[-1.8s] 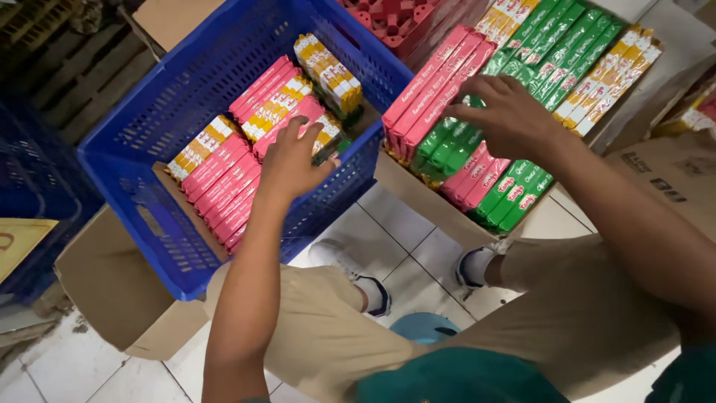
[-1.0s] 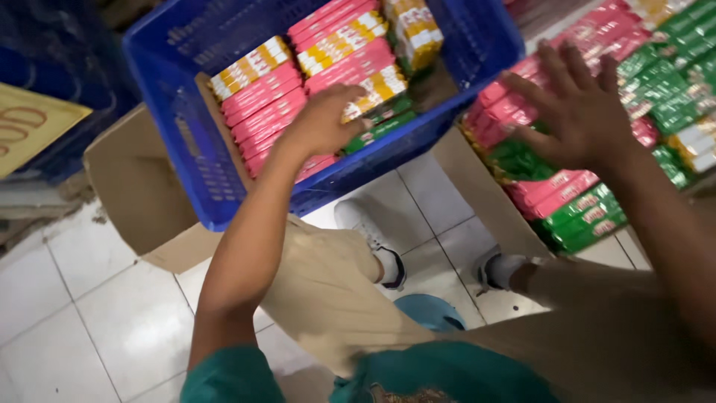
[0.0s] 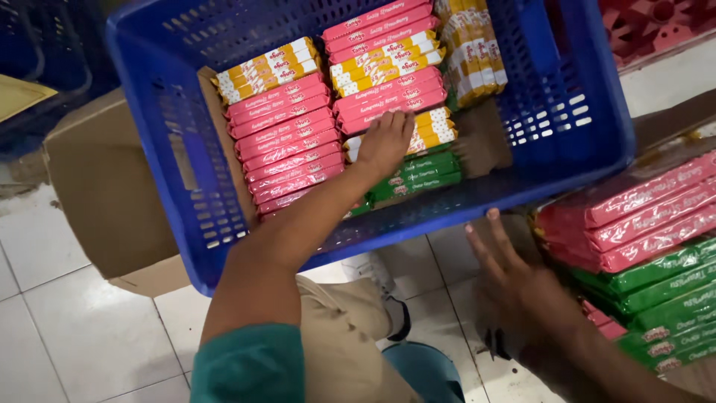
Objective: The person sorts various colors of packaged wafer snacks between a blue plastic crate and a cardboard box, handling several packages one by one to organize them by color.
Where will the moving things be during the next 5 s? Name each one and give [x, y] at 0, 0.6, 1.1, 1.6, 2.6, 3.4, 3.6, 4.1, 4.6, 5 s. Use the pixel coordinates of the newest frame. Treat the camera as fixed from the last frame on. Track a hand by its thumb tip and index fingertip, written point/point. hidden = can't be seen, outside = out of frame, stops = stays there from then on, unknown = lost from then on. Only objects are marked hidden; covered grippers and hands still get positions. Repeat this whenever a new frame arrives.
bunch of yellow-white wafer packs: [403, 134] [437, 112] [691, 162] outside outside outside [713, 331] stops
left hand: [399, 142]/[414, 111] [437, 144]/[417, 82] [674, 203]/[598, 84] [640, 282]/[625, 211] [493, 270]/[498, 227] [501, 287]/[507, 239] [499, 290]/[504, 244] [458, 296]/[474, 242] [360, 284]/[367, 235] [333, 223]/[337, 188]
right hand: [480, 290]/[478, 264] [475, 312]/[460, 241] outside outside outside/[712, 287] outside/[710, 290] outside/[689, 273] [707, 352]/[715, 254] [656, 298]/[673, 239] [446, 314]/[430, 257]

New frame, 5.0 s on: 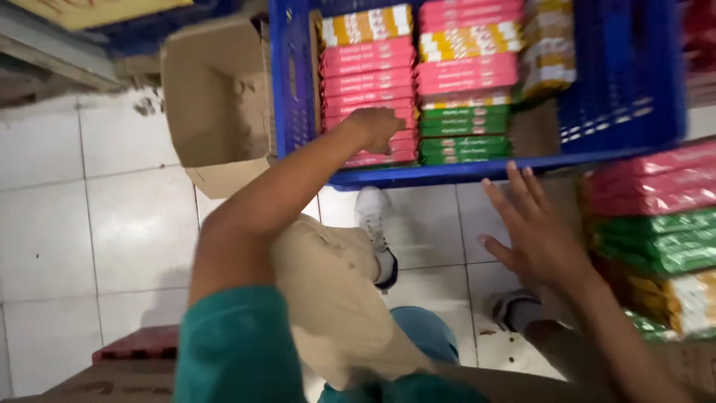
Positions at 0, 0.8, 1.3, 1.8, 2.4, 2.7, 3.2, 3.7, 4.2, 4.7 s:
bunch of pink wafer packs: [371, 151] [367, 144] [410, 119] [580, 48] outside outside outside outside outside outside
left hand: [394, 161]/[404, 133] [404, 150]/[420, 141] [424, 142]/[440, 82] [510, 87]/[588, 10] outside [596, 267]/[647, 198] [522, 248]/[536, 212] [525, 247]/[539, 210] [523, 249]/[540, 212] [520, 254]/[535, 219]
right hand: [484, 246]/[487, 188] [490, 250]/[485, 195] [480, 238]/[471, 183] [587, 165]/[612, 105] outside outside outside outside [678, 280]/outside [665, 268]/outside

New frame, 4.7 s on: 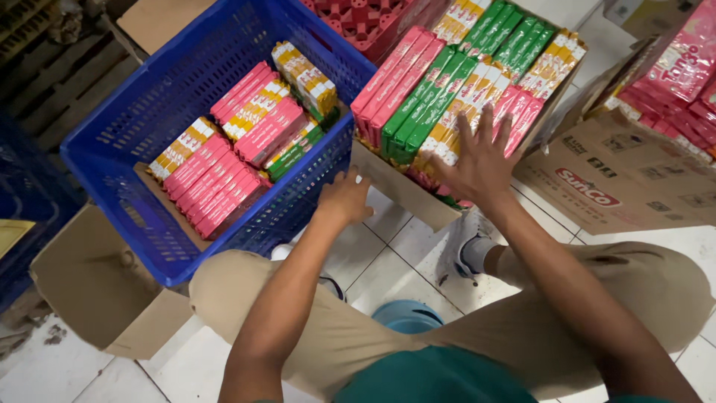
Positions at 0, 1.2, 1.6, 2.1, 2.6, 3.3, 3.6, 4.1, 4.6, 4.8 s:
bunch of pink wafer packs: [226, 200] [226, 200] [226, 208] [226, 206] [216, 115] outside outside [467, 9] outside outside
left hand: [374, 216]/[369, 187] [251, 211]/[235, 189] [259, 213]/[242, 187] [249, 217]/[242, 179] [225, 140]/[183, 97] [393, 92]/[349, 1] [362, 128]/[347, 107] [361, 104]/[350, 106] [352, 95]/[344, 112] [329, 101]/[330, 104]
right hand: [427, 158]/[458, 117] [343, 218]/[311, 179] [363, 227]/[329, 188] [354, 225]/[320, 186] [315, 196]/[298, 130] [460, 42]/outside [514, 3]/outside [496, 17]/[449, 7] [486, 14]/outside [395, 40]/[370, 11]

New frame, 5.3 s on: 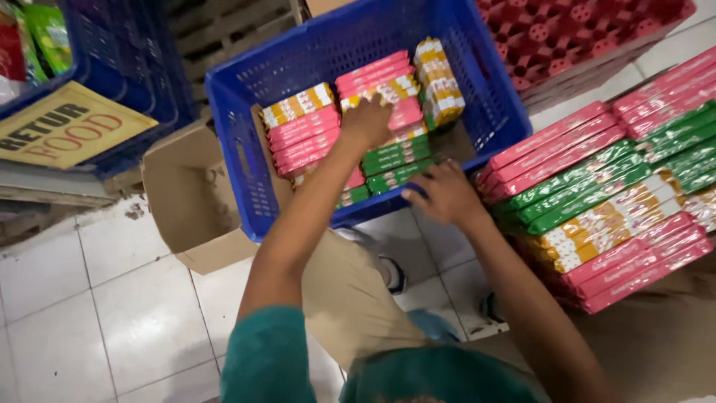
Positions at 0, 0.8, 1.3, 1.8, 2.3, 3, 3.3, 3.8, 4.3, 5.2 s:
bunch of pink wafer packs: [392, 118] [392, 118] [388, 120] [403, 91] [646, 113] [709, 138] [700, 132] [690, 123] stops
left hand: [394, 138]/[393, 111] [381, 143]/[389, 115] [392, 141]/[402, 103] [402, 98]/[388, 73] [455, 176]/[459, 144] [460, 206]/[455, 167] [458, 210]/[458, 169] [473, 211]/[463, 167] [446, 167]/[450, 164] [322, 174]/[316, 143]
right hand: [407, 199]/[411, 184] [390, 182]/[411, 171] [392, 176]/[410, 157] [415, 131]/[447, 101] [672, 132]/outside outside [699, 119]/outside [648, 109]/[690, 92] [550, 151]/[581, 115] [382, 186]/[393, 180]

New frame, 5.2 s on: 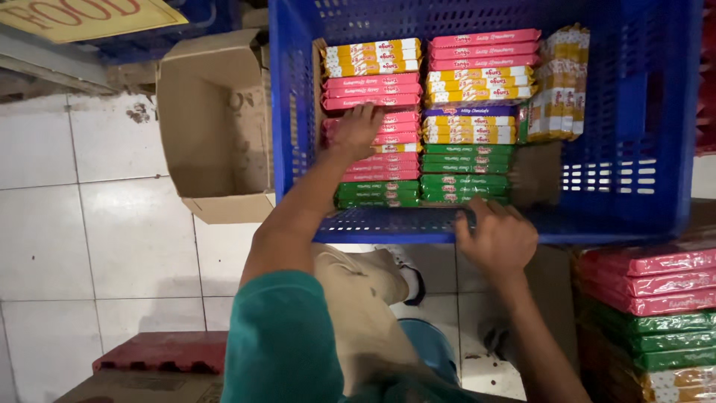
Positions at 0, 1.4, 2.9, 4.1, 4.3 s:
bunch of pink wafer packs: [371, 125] outside outside stops
left hand: [376, 157]/[382, 116] [672, 291]/[657, 260] [658, 287]/[631, 253] [464, 103]/[478, 75] [466, 107]/[488, 79]
right hand: [459, 220]/[473, 216] outside outside [475, 211]/[498, 214] [472, 214]/[485, 205]

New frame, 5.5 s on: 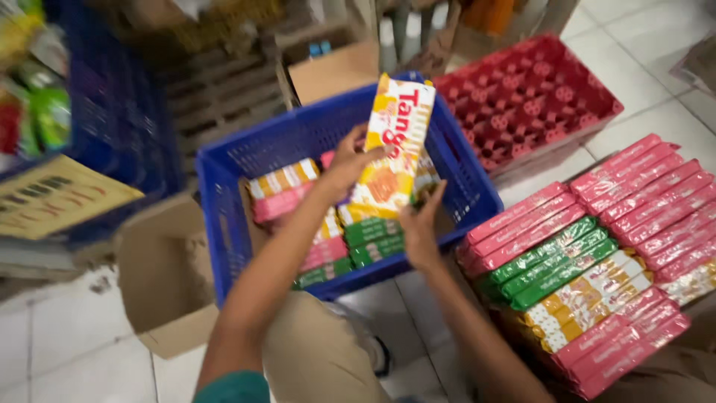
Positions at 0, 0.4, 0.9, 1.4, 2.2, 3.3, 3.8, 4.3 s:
bunch of yellow-white wafer packs: [393, 148] [507, 193] outside [703, 280] [695, 270] stops
cardboard box of wafer packs: [587, 280] [587, 280] [587, 280] [587, 280] [587, 280] [587, 280] [558, 292] [574, 301]
left hand: [393, 155]/[380, 130] [495, 187]/[490, 168] [502, 266]/[508, 228] [503, 275]/[504, 238] [500, 273]/[502, 236] [443, 280]/[433, 248] [440, 279]/[416, 274] [491, 304]/[452, 283]
right hand: [402, 210]/[447, 183] [517, 222]/[596, 137] outside outside [677, 253]/[714, 246] outside [654, 336]/[610, 343] [638, 345]/[592, 347]

